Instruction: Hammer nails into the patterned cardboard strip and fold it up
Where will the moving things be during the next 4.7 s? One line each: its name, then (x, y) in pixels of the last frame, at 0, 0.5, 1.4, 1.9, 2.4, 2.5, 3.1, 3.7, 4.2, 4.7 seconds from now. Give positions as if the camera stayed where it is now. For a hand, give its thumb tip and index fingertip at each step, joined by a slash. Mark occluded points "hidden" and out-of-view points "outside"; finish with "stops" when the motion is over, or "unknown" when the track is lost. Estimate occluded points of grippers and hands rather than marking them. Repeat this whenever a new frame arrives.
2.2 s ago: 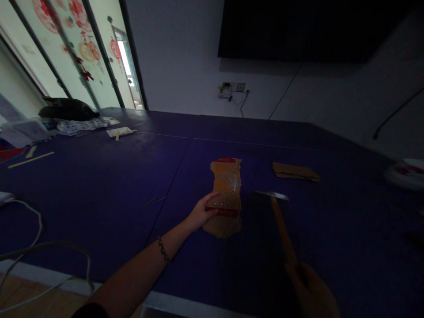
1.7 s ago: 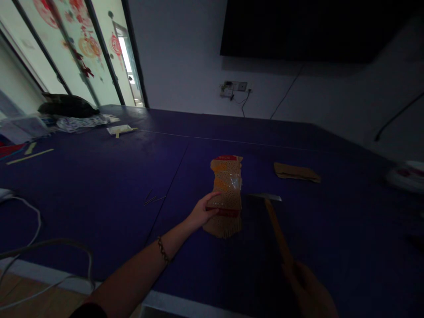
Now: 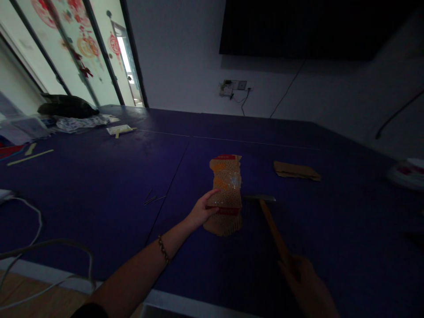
wooden-handled hammer: (278, 241) (278, 241) (283, 251) stops
small metal nail: hidden hidden hidden hidden hidden hidden (192, 192) (202, 196) stops
left hand: (221, 211)/(220, 190) (221, 211)/(221, 190) (222, 213)/(221, 191) (197, 191)/(198, 189) (164, 197)/(162, 198) (162, 199)/(161, 199) (192, 191)/(194, 193) (202, 196)/(203, 196) (199, 196)/(200, 203) (201, 199)/(201, 201)
right hand: (283, 260)/(287, 259) (282, 263)/(285, 262) (236, 207)/(234, 209) (239, 210)/(236, 209) (238, 210)/(235, 210) (238, 210)/(235, 210) (239, 209)/(236, 207) (239, 209)/(235, 209) (237, 211)/(232, 210) (235, 211)/(232, 211)

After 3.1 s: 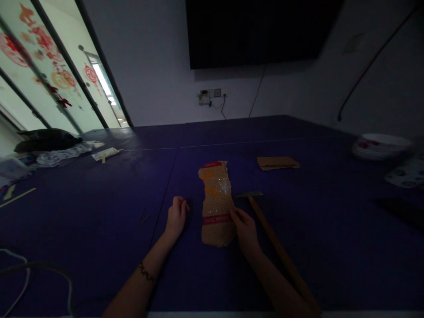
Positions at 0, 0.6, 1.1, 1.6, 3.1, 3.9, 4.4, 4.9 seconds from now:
small metal nail: (185, 202) (194, 205) (191, 204) (194, 206) (206, 213) (200, 210) stops
left hand: (184, 202)/(187, 203) (194, 205)/(195, 204) (191, 205)/(193, 213) (194, 208)/(194, 210) (206, 215)/(209, 214) (199, 211)/(203, 214) stops
right hand: (230, 210)/(228, 209) (230, 211)/(228, 211) (228, 212)/(225, 212) stops

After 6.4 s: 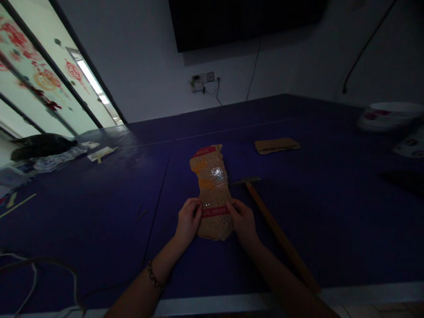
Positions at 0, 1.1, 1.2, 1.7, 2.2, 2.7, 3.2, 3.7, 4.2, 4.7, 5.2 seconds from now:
left hand: (200, 207)/(203, 208) (202, 207)/(207, 209) (202, 207)/(207, 208) (204, 207)/(207, 206) (203, 209)/(209, 205) (203, 207)/(199, 196) (203, 207)/(199, 198) (204, 211)/(203, 205) (204, 209)/(202, 203) (205, 213)/(209, 205) (204, 209)/(205, 203)
right hand: (226, 203)/(224, 206) (227, 204)/(224, 203) (227, 203)/(225, 203) (231, 202)/(233, 191) (207, 211)/(202, 211) (211, 209)/(208, 213) (210, 211)/(207, 216) (209, 211)/(207, 218) (207, 211)/(206, 214) (208, 211)/(204, 209) (213, 214)/(204, 206)

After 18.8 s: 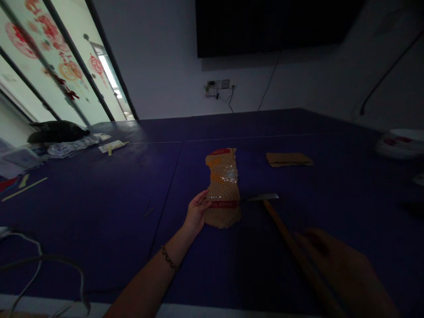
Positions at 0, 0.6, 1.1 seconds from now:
left hand: (212, 204)/(207, 192) (211, 205)/(208, 192) (203, 203)/(203, 196)

